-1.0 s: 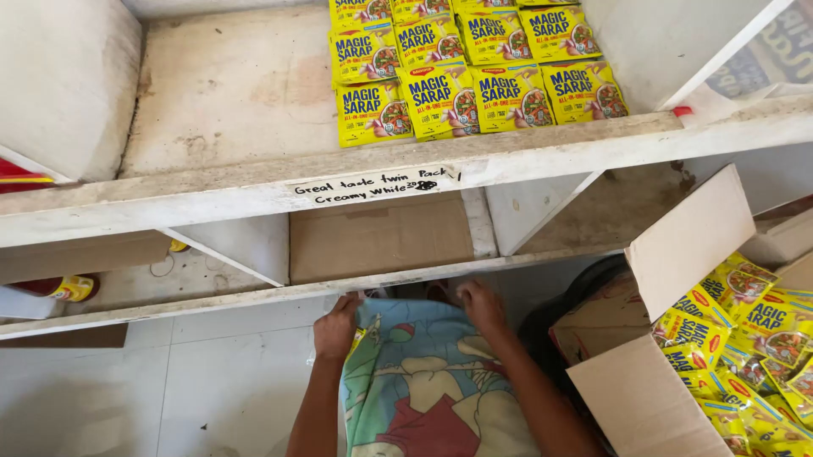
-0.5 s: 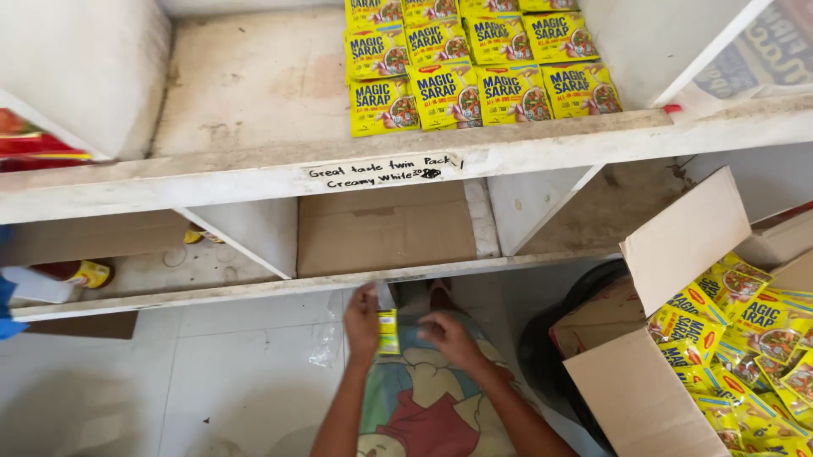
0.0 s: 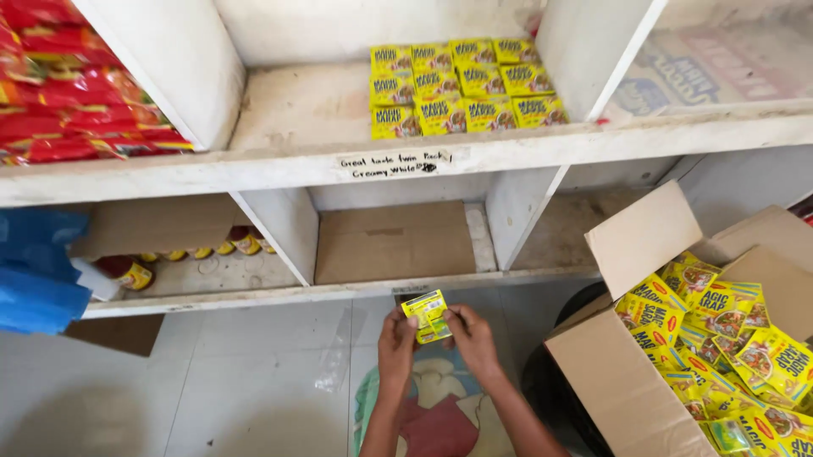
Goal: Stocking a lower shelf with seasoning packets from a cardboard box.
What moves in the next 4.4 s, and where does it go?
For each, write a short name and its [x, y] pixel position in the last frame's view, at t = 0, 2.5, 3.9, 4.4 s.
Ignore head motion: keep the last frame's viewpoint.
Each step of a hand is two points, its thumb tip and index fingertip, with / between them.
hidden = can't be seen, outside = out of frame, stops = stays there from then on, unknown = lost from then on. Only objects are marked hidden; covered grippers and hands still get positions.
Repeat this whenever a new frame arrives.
yellow Magic Sarap seasoning packet: [427, 316] [394, 122] [399, 131] [399, 130]
left hand: [410, 319]/[410, 310] [379, 125]/[375, 110] [385, 136]/[379, 129] [383, 129]/[374, 114]
right hand: [448, 315]/[444, 314] [469, 297]/[470, 290] [435, 140]/[426, 120] [498, 96]/[498, 81]

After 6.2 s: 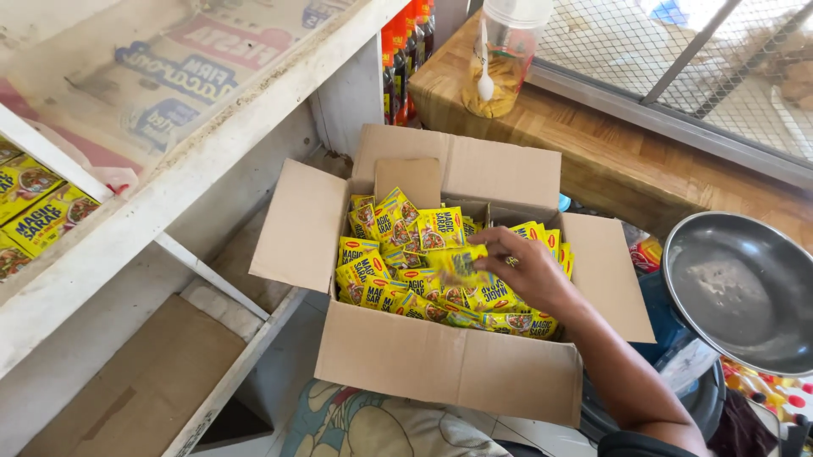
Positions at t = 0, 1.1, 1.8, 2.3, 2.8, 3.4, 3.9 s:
yellow Magic Sarap seasoning packet: [457, 264] [398, 352] [392, 344] [434, 416] [434, 381] [424, 359] [395, 375]
yellow Magic Sarap seasoning packet: hidden [491, 279] [478, 291] [451, 373] [433, 338] [452, 328] [410, 354]
right hand: [478, 267]/[473, 247] [502, 295]/[500, 284] [502, 288]/[501, 287] [457, 347]/[453, 341] [450, 361]/[462, 358] [472, 339]/[476, 352] [445, 320]/[444, 312]

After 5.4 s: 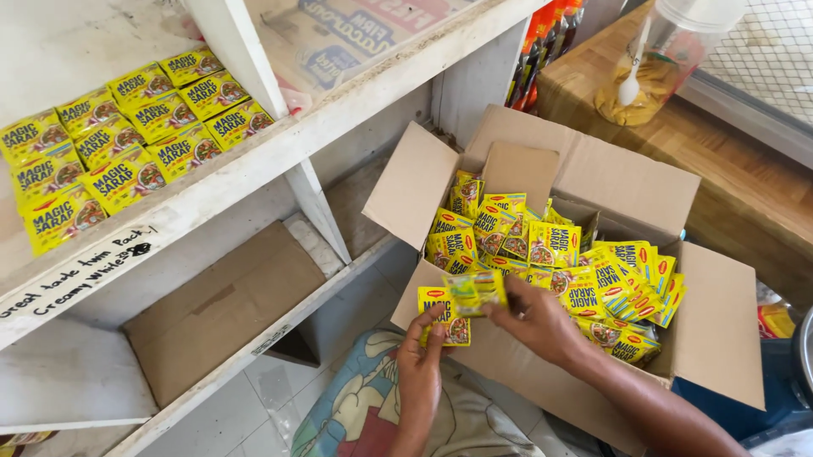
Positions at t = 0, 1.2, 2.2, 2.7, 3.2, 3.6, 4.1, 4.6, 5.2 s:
yellow Magic Sarap seasoning packet: [442, 316] [420, 318] hidden hidden [304, 326] [47, 237] [27, 71] [95, 76] [125, 78]
yellow Magic Sarap seasoning packet: [476, 292] [449, 315] hidden hidden [339, 292] [185, 182] [131, 21] [178, 70] [188, 73]
left hand: [442, 326]/[445, 314] [438, 329]/[426, 310] unknown
right hand: [485, 315]/[500, 306] [457, 356]/[453, 323] unknown

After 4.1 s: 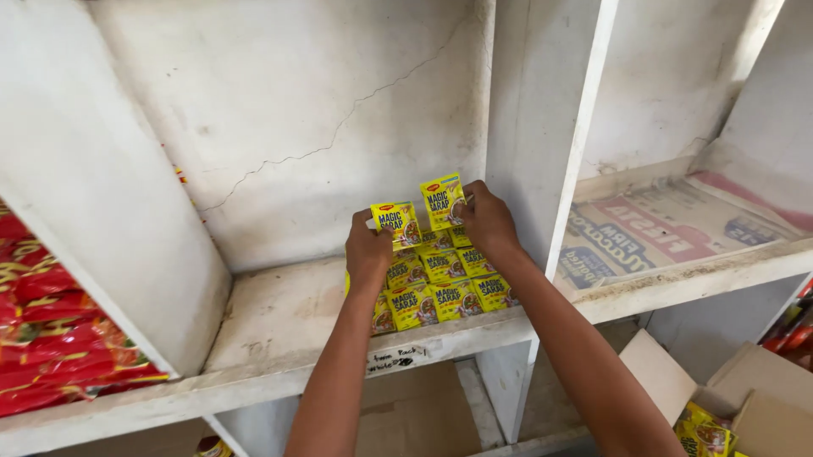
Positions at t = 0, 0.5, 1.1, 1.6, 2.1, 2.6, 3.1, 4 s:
yellow Magic Sarap seasoning packet: [396, 225] [414, 231] [428, 235] stops
yellow Magic Sarap seasoning packet: [443, 202] [445, 229] [449, 232] [448, 233] [450, 231] [444, 230] [463, 229] [463, 229]
left hand: [390, 228]/[375, 216] [405, 230]/[388, 217] [425, 248]/[413, 234] [427, 247]/[414, 236] [416, 248]/[427, 241] [403, 243]/[414, 236] [373, 233]/[370, 217] outside
right hand: [457, 205]/[465, 196] [458, 224]/[458, 213] [455, 252]/[450, 239] [461, 239]/[452, 232] [463, 241]/[456, 237] [452, 247]/[436, 234] [469, 212]/[451, 190] outside

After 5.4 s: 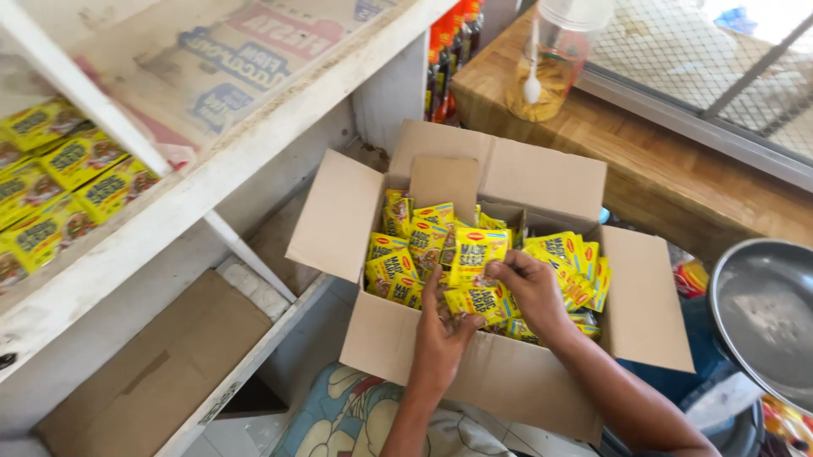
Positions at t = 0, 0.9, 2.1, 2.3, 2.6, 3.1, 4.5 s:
yellow Magic Sarap seasoning packet: [480, 302] [290, 358] outside outside outside [252, 453] outside
yellow Magic Sarap seasoning packet: [479, 255] [333, 349] [257, 408] [275, 375] [290, 405] [300, 400] [303, 395]
left hand: [478, 316]/[442, 270] [312, 363]/[318, 364] outside outside outside outside outside
right hand: [488, 269]/[489, 277] [369, 344]/[362, 336] [280, 410]/[281, 409] [296, 373]/[296, 373] [312, 391]/[304, 395] [312, 401]/[301, 401] [322, 395]/[311, 397]

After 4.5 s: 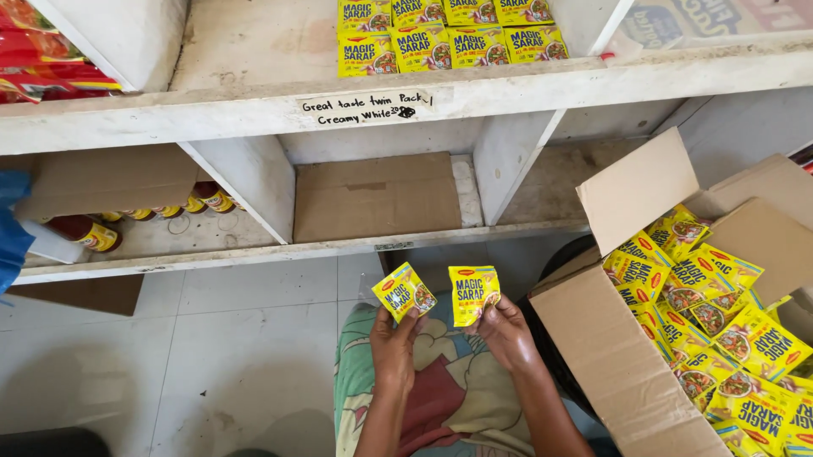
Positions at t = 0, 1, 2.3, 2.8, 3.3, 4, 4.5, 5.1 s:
yellow Magic Sarap seasoning packet: [404, 293] [406, 253] outside stops
yellow Magic Sarap seasoning packet: [474, 294] [438, 252] outside outside outside outside outside outside
left hand: [416, 310]/[407, 296] [417, 268]/[418, 256] outside outside outside outside [357, 4]/outside outside
right hand: [488, 308]/[478, 301] [456, 269]/[453, 270] outside outside [429, 7]/outside outside [436, 6]/outside outside

